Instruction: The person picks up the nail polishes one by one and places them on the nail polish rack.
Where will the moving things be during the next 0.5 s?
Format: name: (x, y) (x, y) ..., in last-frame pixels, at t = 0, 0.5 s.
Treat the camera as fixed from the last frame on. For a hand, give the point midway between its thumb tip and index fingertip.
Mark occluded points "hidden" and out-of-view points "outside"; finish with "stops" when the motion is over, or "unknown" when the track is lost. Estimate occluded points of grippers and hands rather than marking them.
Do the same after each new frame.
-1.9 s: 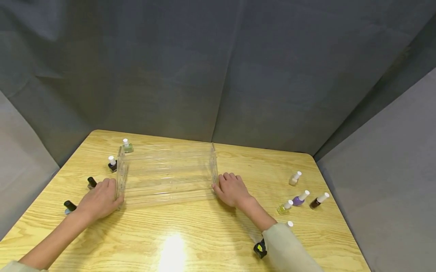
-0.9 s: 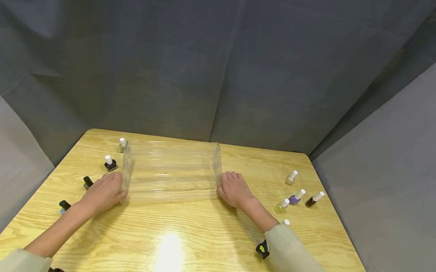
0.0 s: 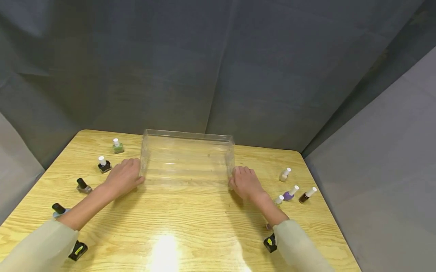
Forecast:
clear acrylic nail polish rack: (187, 160) (195, 155)
left hand: (149, 173) (159, 166)

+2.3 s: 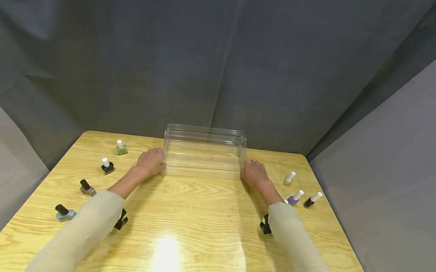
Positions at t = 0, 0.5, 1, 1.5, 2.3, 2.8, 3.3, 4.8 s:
mauve nail polish bottle: hidden hidden hidden (278, 228) (278, 228) (278, 228) (278, 228) (275, 207)
right hand: (250, 168) (251, 168) (254, 163) (275, 158) (289, 176) (290, 206) (287, 214) (279, 204)

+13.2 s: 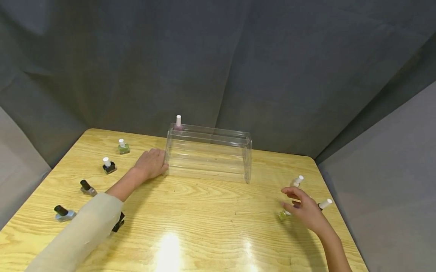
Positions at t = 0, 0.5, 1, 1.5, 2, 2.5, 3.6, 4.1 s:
yellow nail polish bottle: (285, 215) (285, 215) (285, 213) (283, 213) (283, 201) (275, 184) (245, 150) (233, 139)
right hand: (285, 195) (284, 204) (288, 209) (288, 210) (287, 200) (282, 183) (251, 149) (240, 138)

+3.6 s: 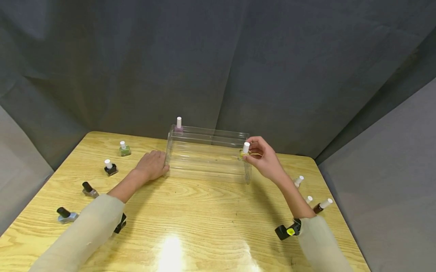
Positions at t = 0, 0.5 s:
yellow nail polish bottle: (245, 150) (233, 140)
right hand: (251, 150) (240, 139)

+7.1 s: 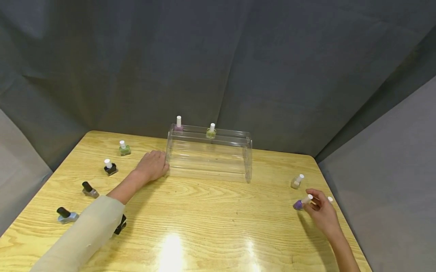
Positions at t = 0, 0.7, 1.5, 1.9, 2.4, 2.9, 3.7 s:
purple nail polish bottle: (302, 202) (301, 204) (290, 192) (286, 179) (278, 160) (270, 143) (255, 131)
right hand: (308, 196) (306, 200) (297, 187) (292, 175) (285, 156) (276, 140) (261, 128)

